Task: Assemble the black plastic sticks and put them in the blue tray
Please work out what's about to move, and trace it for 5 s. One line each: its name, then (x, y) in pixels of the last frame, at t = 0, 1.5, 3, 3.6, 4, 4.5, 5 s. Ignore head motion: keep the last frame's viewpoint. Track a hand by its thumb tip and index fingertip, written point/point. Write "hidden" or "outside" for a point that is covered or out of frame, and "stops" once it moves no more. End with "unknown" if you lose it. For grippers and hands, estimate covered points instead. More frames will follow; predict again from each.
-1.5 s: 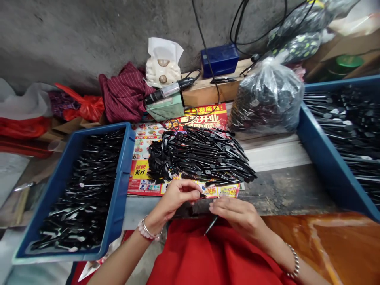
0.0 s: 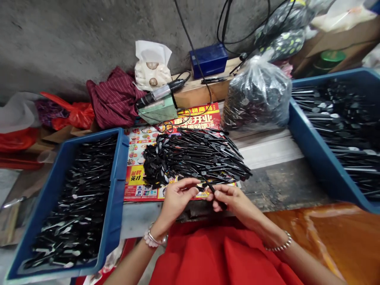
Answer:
black plastic stick: (216, 196) (210, 198) (203, 198) (209, 197) (203, 199) (98, 138) hidden
small black plastic clip: (199, 185) (202, 196) (197, 197) (199, 194) (198, 196) hidden hidden
left hand: (198, 189)/(200, 184) (201, 196)/(207, 196) (198, 201)/(203, 197) (199, 201)/(200, 192) (208, 201)/(207, 197) (103, 141)/(106, 136) (119, 148)/(121, 142)
right hand: (213, 192)/(208, 192) (209, 200)/(212, 209) (221, 206)/(209, 198) (214, 202)/(207, 196) (210, 205)/(204, 199) (232, 204)/(225, 195) (239, 181)/(236, 175)

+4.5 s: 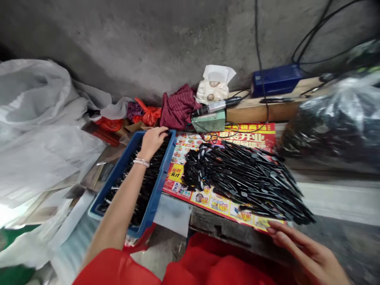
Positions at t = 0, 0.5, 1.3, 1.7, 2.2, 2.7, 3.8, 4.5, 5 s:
black plastic stick: hidden hidden (281, 218) (296, 219) (335, 244) (309, 227) (272, 208) hidden hidden
small black plastic clip: hidden hidden hidden hidden (203, 189) (210, 195) (213, 193) stops
left hand: (166, 135)/(167, 132) (177, 144)/(178, 139) (193, 186)/(198, 183) (198, 184)/(202, 181) (199, 183)/(201, 183) (209, 196)/(213, 196) (211, 195)/(214, 195) stops
right hand: (278, 238)/(268, 224) (294, 216)/(289, 207) (300, 226)/(300, 219) (304, 222)/(303, 222) (339, 248)/(330, 243) (307, 230)/(299, 231) (272, 212)/(276, 207) (289, 171)/(284, 171) (270, 154)/(267, 153)

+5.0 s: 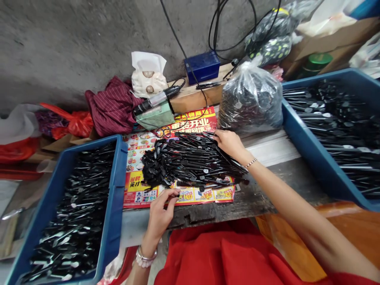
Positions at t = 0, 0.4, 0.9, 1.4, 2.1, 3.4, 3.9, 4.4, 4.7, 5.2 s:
black plastic stick: (209, 135) (213, 138) (233, 154) (229, 197) (209, 199) (217, 189) (209, 196) (209, 202) (207, 203) (205, 203)
small black plastic clip: (175, 196) (176, 191) (163, 183) (150, 186) (200, 201) (201, 196) (200, 193) (205, 199) (202, 201) (201, 203)
left hand: (175, 197)/(178, 194) (175, 194)/(180, 189) (160, 185)/(165, 180) (153, 188)/(155, 184) (202, 204)/(203, 199) (205, 201)/(205, 196) (203, 200)/(204, 191) (206, 203)/(210, 199) (202, 205)/(207, 198) (198, 205)/(204, 201)
right hand: (215, 137)/(213, 137) (217, 140)/(217, 142) (226, 157)/(225, 161) (218, 199)/(215, 200) (203, 204)/(201, 206) (217, 193)/(218, 191) (214, 199)/(207, 198) (212, 201)/(211, 211) (209, 201)/(209, 211) (207, 201)/(208, 212)

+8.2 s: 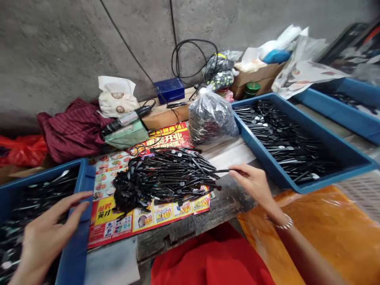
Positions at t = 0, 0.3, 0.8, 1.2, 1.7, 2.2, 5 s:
black plastic stick: (218, 171) (215, 207) (200, 223) (189, 215) (184, 208) (181, 202) (55, 181)
small black plastic clip: hidden hidden (146, 209) (158, 207) (175, 204) (176, 203) hidden
left hand: (91, 206)/(95, 196) (127, 218)/(132, 214) (143, 214)/(150, 211) (153, 209)/(160, 206) (171, 205)/(177, 203) (177, 206)/(181, 200) (55, 182)/(56, 180)
right hand: (231, 172)/(228, 171) (220, 198)/(219, 197) (196, 211)/(193, 214) (187, 215)/(184, 214) (183, 211)/(187, 220) (184, 205)/(187, 214) (218, 203)/(215, 199)

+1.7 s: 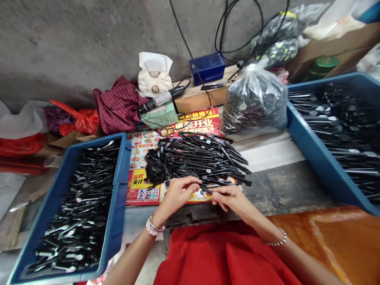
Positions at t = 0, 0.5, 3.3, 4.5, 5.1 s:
black plastic stick: (210, 192) (208, 185) (104, 146) hidden hidden
left hand: (197, 186)/(203, 186) (203, 188)/(207, 184) (104, 147)/(104, 145) (162, 193)/(166, 190) (172, 193)/(175, 191)
right hand: (210, 194)/(212, 203) (211, 189)/(212, 198) (246, 196)/(242, 191) (237, 186)/(239, 182) (220, 186)/(219, 186)

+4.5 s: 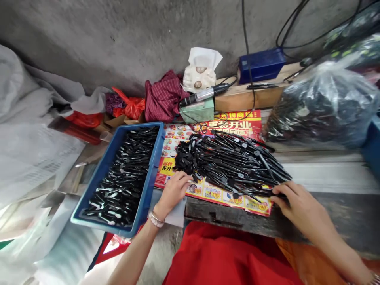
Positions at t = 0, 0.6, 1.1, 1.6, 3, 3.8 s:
black plastic stick: hidden (245, 188) (299, 207) (284, 207) (239, 174) (241, 177)
small black plastic clip: hidden (200, 182) (237, 204) (242, 192) (233, 173) (233, 176)
left hand: (189, 182)/(193, 180) (200, 184)/(203, 183) (235, 205)/(241, 206) (241, 196)/(248, 196) (230, 174)/(234, 172) (231, 179)/(234, 176)
right hand: (273, 196)/(276, 194) (253, 192)/(251, 191) (302, 209)/(298, 206) (279, 207)/(271, 204) (245, 175)/(238, 172) (250, 182)/(242, 178)

